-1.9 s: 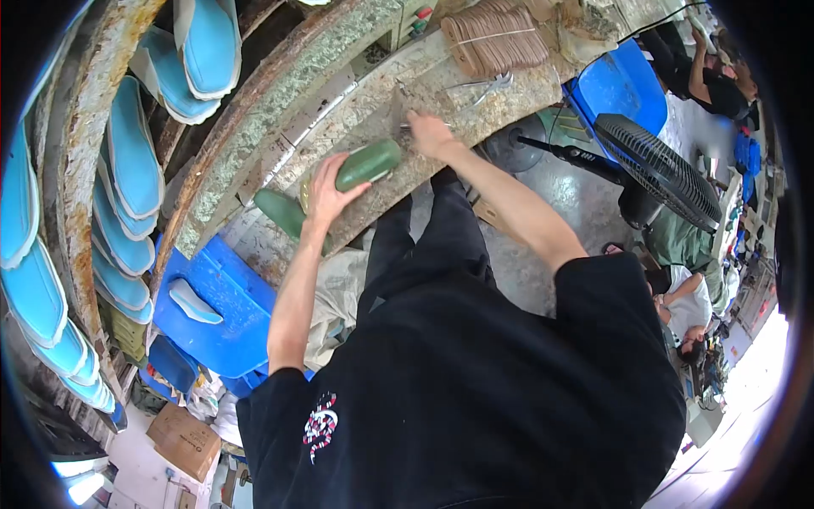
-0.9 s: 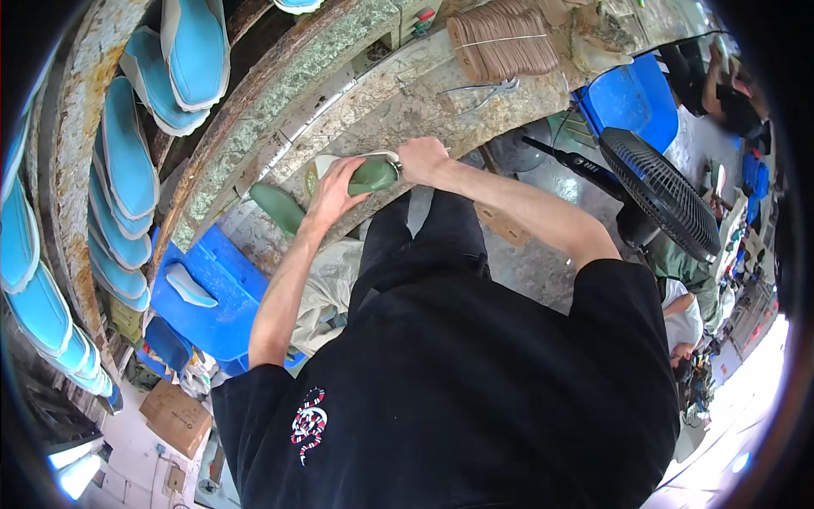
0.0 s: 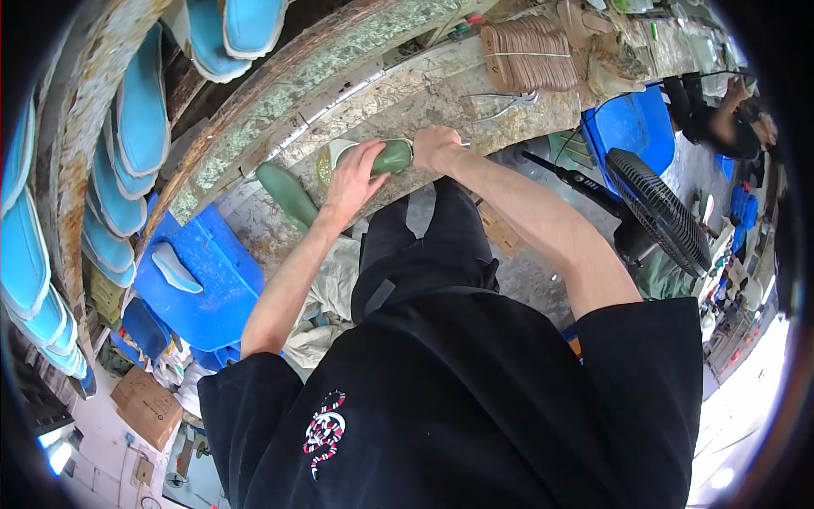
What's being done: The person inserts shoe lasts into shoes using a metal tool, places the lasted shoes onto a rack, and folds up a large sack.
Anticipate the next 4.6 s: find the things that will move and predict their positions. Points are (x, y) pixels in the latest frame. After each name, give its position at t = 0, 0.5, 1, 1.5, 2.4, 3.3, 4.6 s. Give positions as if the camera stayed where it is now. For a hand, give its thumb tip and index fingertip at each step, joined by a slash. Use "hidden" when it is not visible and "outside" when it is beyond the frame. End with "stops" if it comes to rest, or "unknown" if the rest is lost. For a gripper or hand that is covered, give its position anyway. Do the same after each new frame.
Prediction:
green plastic shoe last: (387, 157) (381, 161) (397, 155) (417, 158) (380, 160) (360, 365) hidden
white shoe with gold toe: (337, 154) (362, 152) (345, 172) (359, 160) (368, 160) (380, 390) hidden
metal T-shaped shoehorn tool: (416, 150) (413, 146) (425, 153) (426, 167) (514, 131) (422, 94) (422, 94)
left hand: (392, 179)/(385, 145) (324, 133)/(345, 134) (347, 122)/(352, 130) (383, 120)/(376, 129) (432, 126)/(411, 126) (353, 434)/(374, 356) outside
right hand: (422, 157)/(425, 151) (420, 149)/(421, 144) (433, 155)/(434, 151) (440, 166)/(441, 162) (552, 155)/(548, 150) (387, 361)/(388, 354) (598, 174)/(587, 151)

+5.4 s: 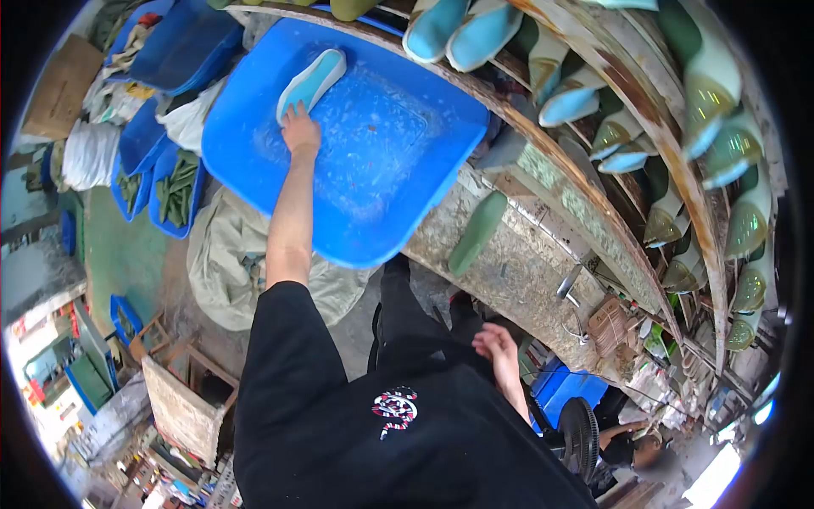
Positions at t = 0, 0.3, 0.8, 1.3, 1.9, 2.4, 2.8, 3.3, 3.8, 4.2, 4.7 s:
green plastic shoe last: (478, 232) (478, 232) (478, 232) (478, 232) (492, 350) (552, 431) (563, 430) (583, 377) (584, 357) (563, 336) (529, 289)
white shoe with gold toe: (312, 85) (315, 91) (345, 213) (381, 225) (444, 293) (578, 385) (590, 365) (601, 312) (563, 335) (539, 361) (515, 300)
left hand: (314, 121)/(299, 100) (283, 106)/(286, 102) (288, 102)/(310, 102) (361, 182)/(401, 189) (457, 312)/(434, 287) (571, 442)/(580, 405) (617, 398)/(621, 376) (629, 320)/(627, 314) (600, 305)/(591, 277) (560, 362)/(562, 338) (534, 307)/(544, 283)
right hand: (488, 335)/(484, 326) (471, 279)/(473, 269) (360, 227)/(374, 174) (475, 265)/(500, 257) (510, 391)/(513, 372) (534, 470)/(560, 471) (552, 469)/(573, 470) (576, 414)/(599, 418) (607, 382)/(603, 374) (585, 375)/(593, 342) (572, 320)/(581, 309)

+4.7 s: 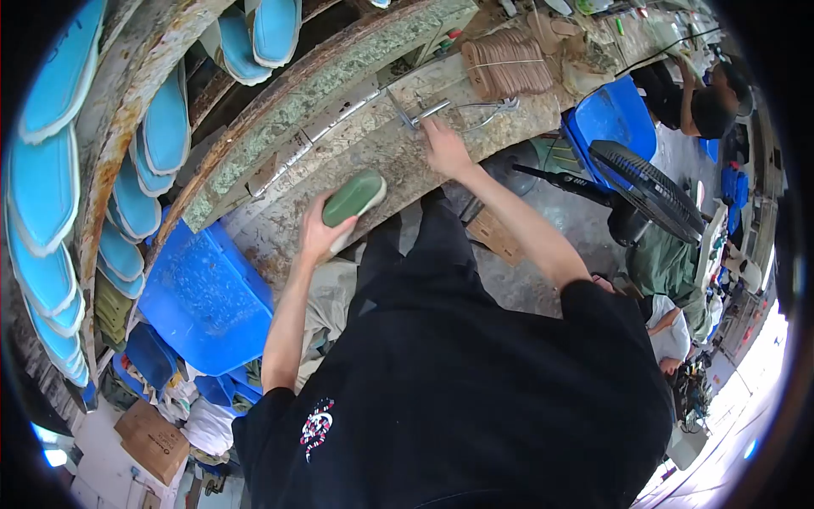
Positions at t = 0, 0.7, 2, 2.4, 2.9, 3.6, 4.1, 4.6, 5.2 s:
metal T-shaped shoehorn tool: (415, 117) (386, 199) (372, 190) (373, 186) (363, 184) (377, 183) (384, 194) (394, 179) (409, 116)
green plastic shoe last: (351, 199) (336, 197) (344, 196) (345, 195) (331, 197) (351, 190) (372, 188) (334, 199) (373, 168)
white shoe with gold toe: (351, 225) (342, 182) (341, 182) (340, 182) (321, 190) (343, 182) (325, 196) (326, 199) (387, 182)
left hand: (354, 218)/(334, 193) (338, 211)/(329, 183) (341, 211)/(335, 182) (345, 213)/(336, 181) (296, 179)/(317, 179) (309, 173)/(302, 168) (341, 161)/(332, 161) (342, 159)/(336, 163) (403, 177)/(378, 157)
right hand: (428, 144)/(421, 124) (390, 211)/(404, 205) (382, 195)/(385, 193) (383, 194)/(385, 187) (370, 189)/(373, 181) (386, 187)/(388, 178) (396, 193)/(398, 188) (420, 178)/(425, 173) (424, 125)/(429, 107)

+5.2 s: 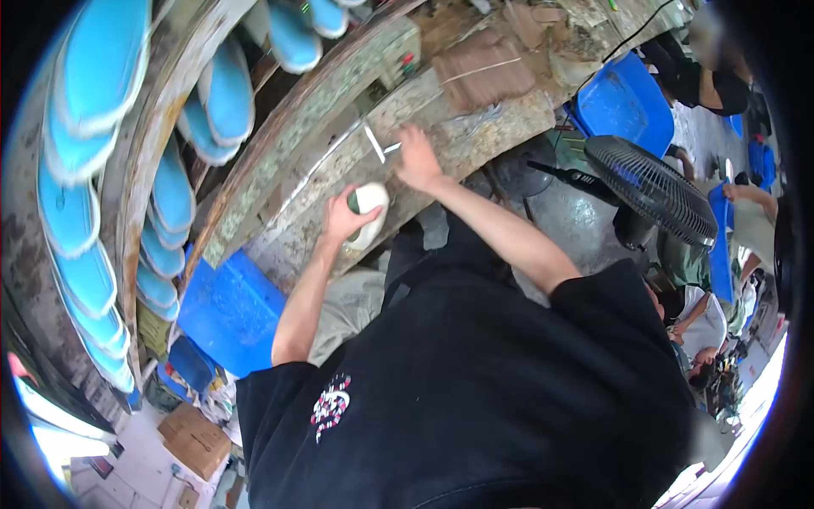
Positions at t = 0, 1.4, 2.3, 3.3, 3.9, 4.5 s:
white shoe with gold toe: (366, 214) (401, 257) hidden hidden hidden hidden
large grey-green woven sack: (346, 308) (346, 308) (346, 308) (346, 308) (358, 358) (339, 380)
left hand: (379, 208)/(358, 190) (392, 321)/(364, 248) (408, 246)/(382, 226) (446, 363)/(451, 357) (408, 375)/(422, 374) (392, 384)/(393, 384)
right hand: (396, 154)/(398, 136) (426, 261)/(428, 223) (414, 189)/(379, 198) (401, 343)/(391, 337) (390, 356)/(391, 355) (319, 374)/(302, 371)

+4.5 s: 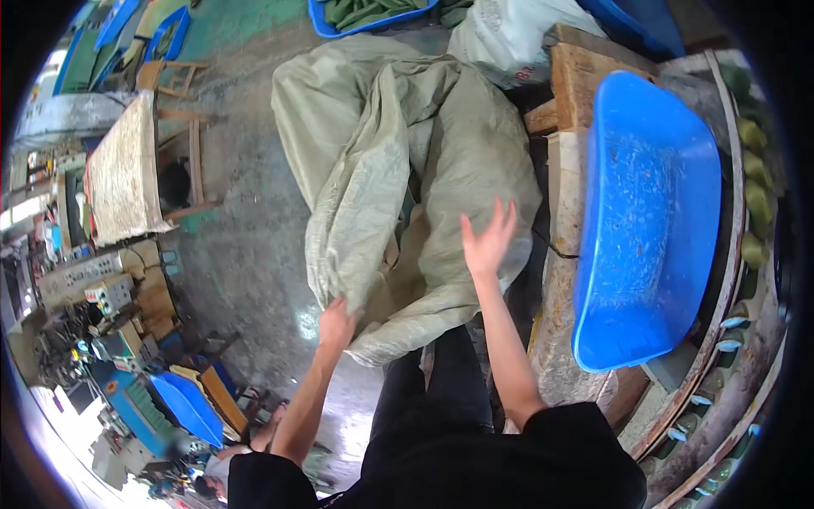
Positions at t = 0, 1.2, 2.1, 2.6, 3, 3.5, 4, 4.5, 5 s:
large grey-green woven sack: (401, 197) (394, 219) (353, 175) (352, 164) (357, 160) (377, 152) (366, 155) (375, 135) (396, 131)
left hand: (352, 308)/(346, 300) (316, 213)/(338, 236) (250, 232)/(260, 239) (289, 229)/(292, 214) (285, 236)/(291, 220) (341, 195)/(355, 195) (325, 284)/(350, 268) (370, 92)/(372, 105) (468, 150)/(453, 153)
right hand: (465, 217)/(499, 198) (238, 373)/(245, 359) (489, 268)/(490, 264) (445, 181)/(439, 196) (309, 195)/(306, 194) (404, 187)/(395, 182) (354, 184)/(397, 162) (472, 174)/(461, 165) (370, 244)/(398, 226)

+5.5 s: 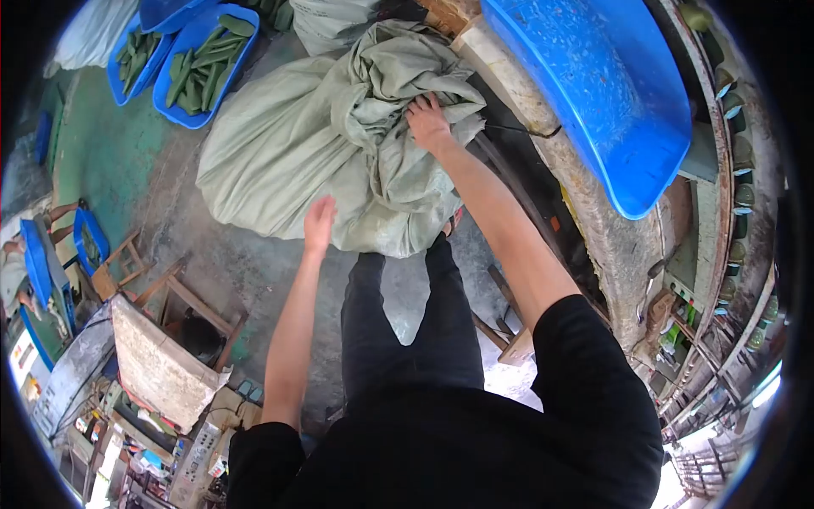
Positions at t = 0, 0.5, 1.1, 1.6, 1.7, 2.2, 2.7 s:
large grey-green woven sack: (337, 146) (348, 168) (357, 161) (363, 141) (362, 139) (362, 136) (353, 139)
left hand: (331, 199)/(333, 198) (375, 262)/(370, 266) (494, 150)/(485, 154) (392, 114)/(372, 80) (437, 87)/(430, 51) (449, 62)/(414, 31) (457, 71)/(453, 65)
right hand: (417, 126)/(409, 111) (495, 314)/(498, 297) (442, 160)/(462, 141) (499, 108)/(501, 100) (504, 138)/(530, 128) (476, 107)/(467, 103) (478, 111)/(480, 95)

